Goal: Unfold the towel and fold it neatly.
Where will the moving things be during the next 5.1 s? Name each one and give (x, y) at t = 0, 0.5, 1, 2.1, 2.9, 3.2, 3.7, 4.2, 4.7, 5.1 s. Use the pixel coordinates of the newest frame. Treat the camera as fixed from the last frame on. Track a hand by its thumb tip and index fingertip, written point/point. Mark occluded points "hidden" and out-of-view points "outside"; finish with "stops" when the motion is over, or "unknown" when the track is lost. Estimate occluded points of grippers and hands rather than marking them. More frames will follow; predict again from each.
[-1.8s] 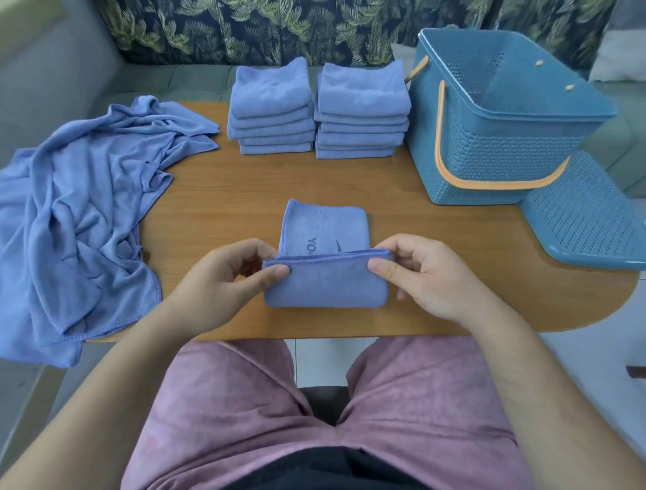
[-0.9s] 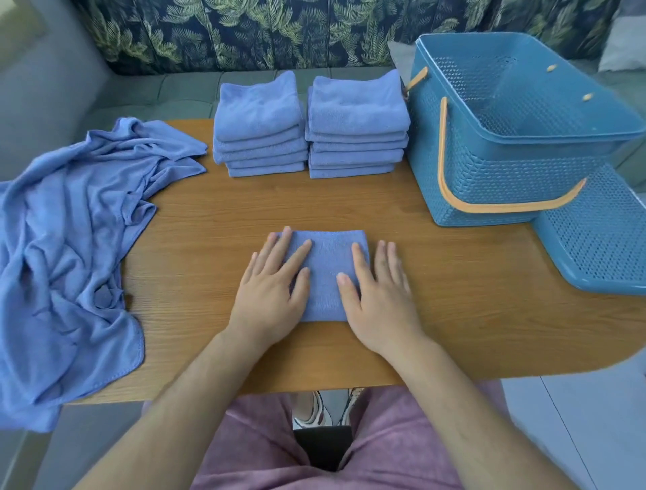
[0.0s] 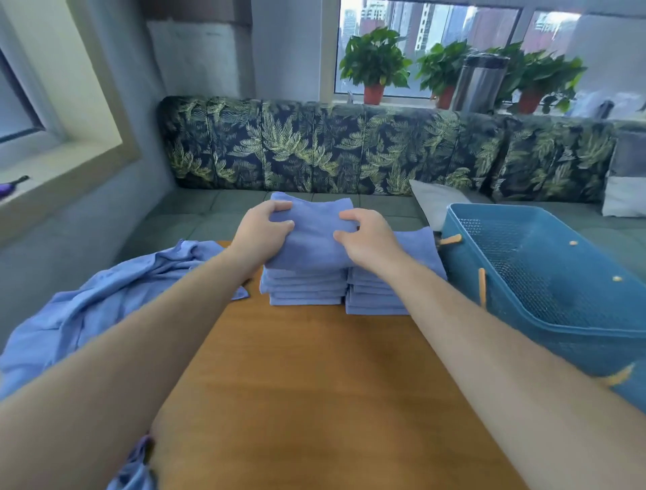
blue towel: (121, 298) (121, 298) (121, 298) (94, 394) (290, 416) (333, 418) (333, 415) (241, 446) (183, 438) (290, 425)
left hand: (289, 222)/(291, 202) (295, 224)/(298, 213) (273, 248)/(283, 247) (126, 360)/(128, 360) (310, 382)/(308, 367) (331, 398)/(334, 388) (307, 372)/(294, 367) (197, 386)/(192, 388) (142, 361)/(123, 371) (278, 327)/(296, 335)
right hand: (338, 231)/(343, 213) (316, 233)/(318, 212) (288, 254)/(290, 246) (123, 308)/(143, 342) (341, 364)/(339, 374) (390, 367)/(397, 393) (415, 379)/(419, 400) (246, 393)/(248, 410) (173, 352)/(182, 365) (339, 291)/(356, 303)

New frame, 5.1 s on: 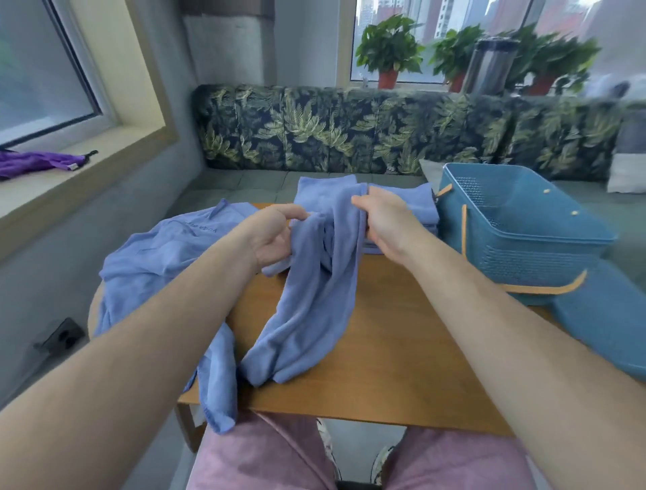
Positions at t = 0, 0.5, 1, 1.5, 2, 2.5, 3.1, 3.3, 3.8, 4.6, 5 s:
blue towel: (318, 288) (368, 256) (359, 212) (367, 277) (368, 218) (356, 309) (354, 322) (356, 351) (356, 364) stops
left hand: (310, 225)/(323, 224) (307, 168)/(310, 152) (272, 129)/(278, 104) (287, 167)/(287, 144) (273, 181)/(281, 178) (283, 311)/(284, 314) (350, 327)/(341, 300) (350, 359)/(342, 326) (352, 323)/(345, 300) (353, 292)/(354, 284) (350, 287)/(342, 281)
right hand: (352, 201)/(363, 208) (461, 191)/(467, 201) (477, 119)/(473, 120) (465, 171)/(464, 155) (464, 201)/(456, 196) (438, 333)/(435, 340) (361, 331)/(368, 304) (364, 365)/(372, 331) (367, 327)/(373, 303) (409, 292)/(408, 279) (421, 291)/(419, 293)

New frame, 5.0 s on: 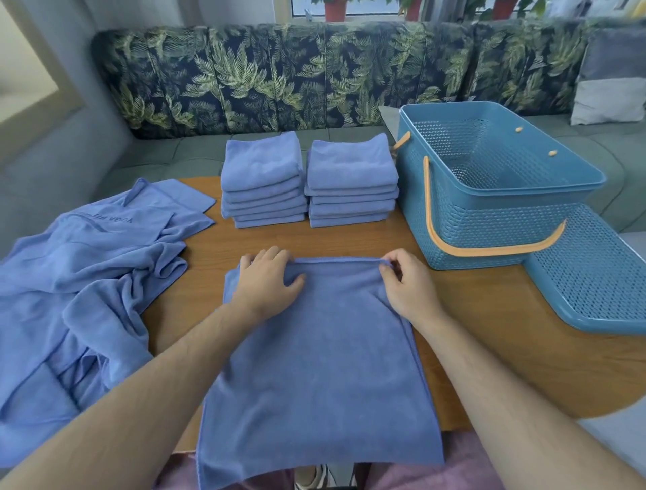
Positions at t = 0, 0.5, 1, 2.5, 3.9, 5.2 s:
blue towel: (321, 364) (319, 361) (317, 359) (290, 227) (297, 325) (298, 318)
left hand: (301, 273)/(292, 266) (250, 266)/(249, 266) (250, 267)/(246, 270) (133, 82)/(111, 80) (215, 283)/(210, 293) (259, 312)/(262, 297)
right hand: (385, 266)/(382, 269) (390, 261)/(393, 266) (379, 263)/(382, 264) (418, 93)/(414, 79) (374, 279)/(369, 282) (301, 335)/(299, 316)

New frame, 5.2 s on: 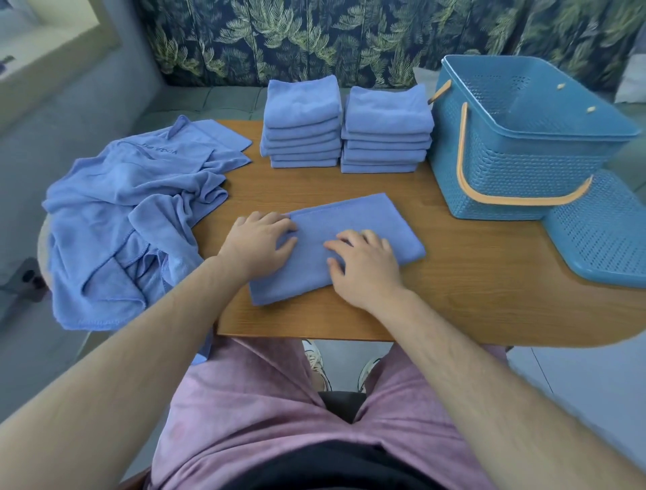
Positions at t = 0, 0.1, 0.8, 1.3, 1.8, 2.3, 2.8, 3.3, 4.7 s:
blue towel: (328, 245) (328, 248) (340, 272) (343, 261) (339, 240) (337, 241) (340, 242) (387, 67) (393, 99)
blue towel: (167, 232) (167, 232) (167, 232) (167, 232) (167, 232) (167, 232) (167, 232) hidden (185, 249)
left hand: (294, 236)/(296, 226) (298, 244)/(295, 238) (272, 337)/(301, 316) (305, 260)/(298, 262) (309, 202)/(301, 209) (326, 231)/(327, 212) (311, 233)/(309, 217) (344, 65)/(361, 45) (212, 152)/(216, 160)
right hand: (331, 259)/(329, 245) (357, 249)/(352, 236) (389, 342)/(378, 325) (394, 266)/(393, 261) (374, 208)/(376, 215) (353, 232)/(353, 215) (378, 240)/(370, 219) (424, 74)/(424, 48) (228, 153)/(220, 145)

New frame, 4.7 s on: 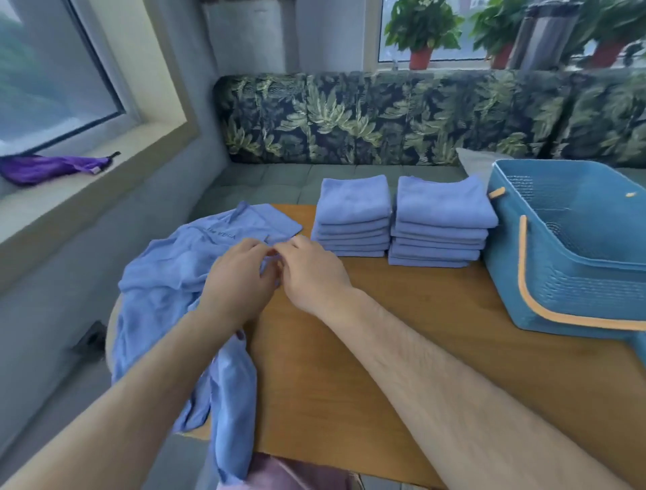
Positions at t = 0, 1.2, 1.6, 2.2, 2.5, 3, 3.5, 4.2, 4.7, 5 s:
blue towel: (234, 349) (296, 339) (343, 346) (346, 352) (354, 339) (362, 324) (381, 301) (386, 278) (405, 296) (408, 298)
left hand: (270, 260)/(273, 263) (299, 300)/(305, 292) (351, 320)/(337, 330) (354, 284)/(369, 300) (357, 276)/(359, 276) (355, 280)/(354, 277) (306, 261)/(309, 260) (269, 164)/(267, 137) (265, 182)/(266, 132) (257, 159)/(248, 123)
right hand: (285, 261)/(277, 250) (320, 288)/(323, 289) (398, 328)/(414, 334) (382, 305)/(381, 307) (407, 278)/(398, 284) (403, 310)/(403, 306) (492, 267)/(486, 264) (551, 177)/(532, 132) (609, 176)/(594, 128) outside

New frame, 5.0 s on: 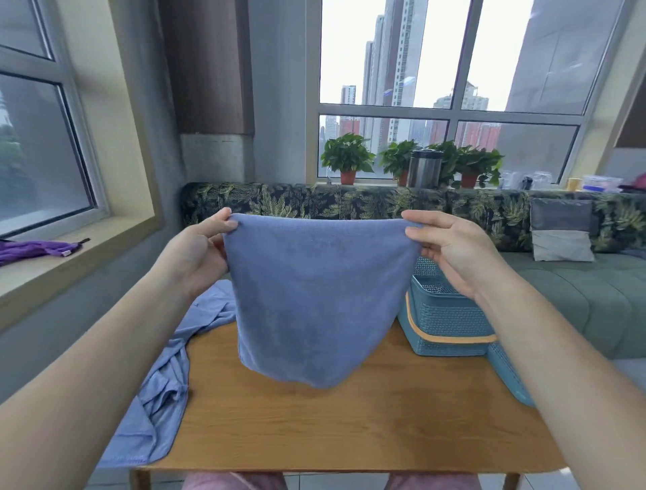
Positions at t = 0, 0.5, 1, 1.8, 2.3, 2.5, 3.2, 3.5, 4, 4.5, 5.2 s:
blue towel: (318, 295) (315, 319) (314, 323) (313, 386) (316, 397) (321, 411) (325, 416) (320, 416) (316, 413) (316, 414) (315, 406)
left hand: (240, 231)/(236, 214) (255, 249)/(257, 233) (248, 317)/(250, 316) (241, 384)/(239, 424) (268, 408)/(268, 412) (268, 391)/(268, 398) (266, 359)/(267, 362) (264, 353)/(266, 356) (263, 349)/(262, 351) (263, 353)/(267, 351) (260, 353)/(262, 351)
right hand: (406, 234)/(403, 218) (382, 252)/(378, 237) (388, 320)/(381, 320) (393, 385)/(394, 422) (372, 422)/(368, 412) (379, 404)/(381, 413) (374, 363)/(372, 364) (362, 346)/(361, 347) (364, 348)/(365, 350) stops

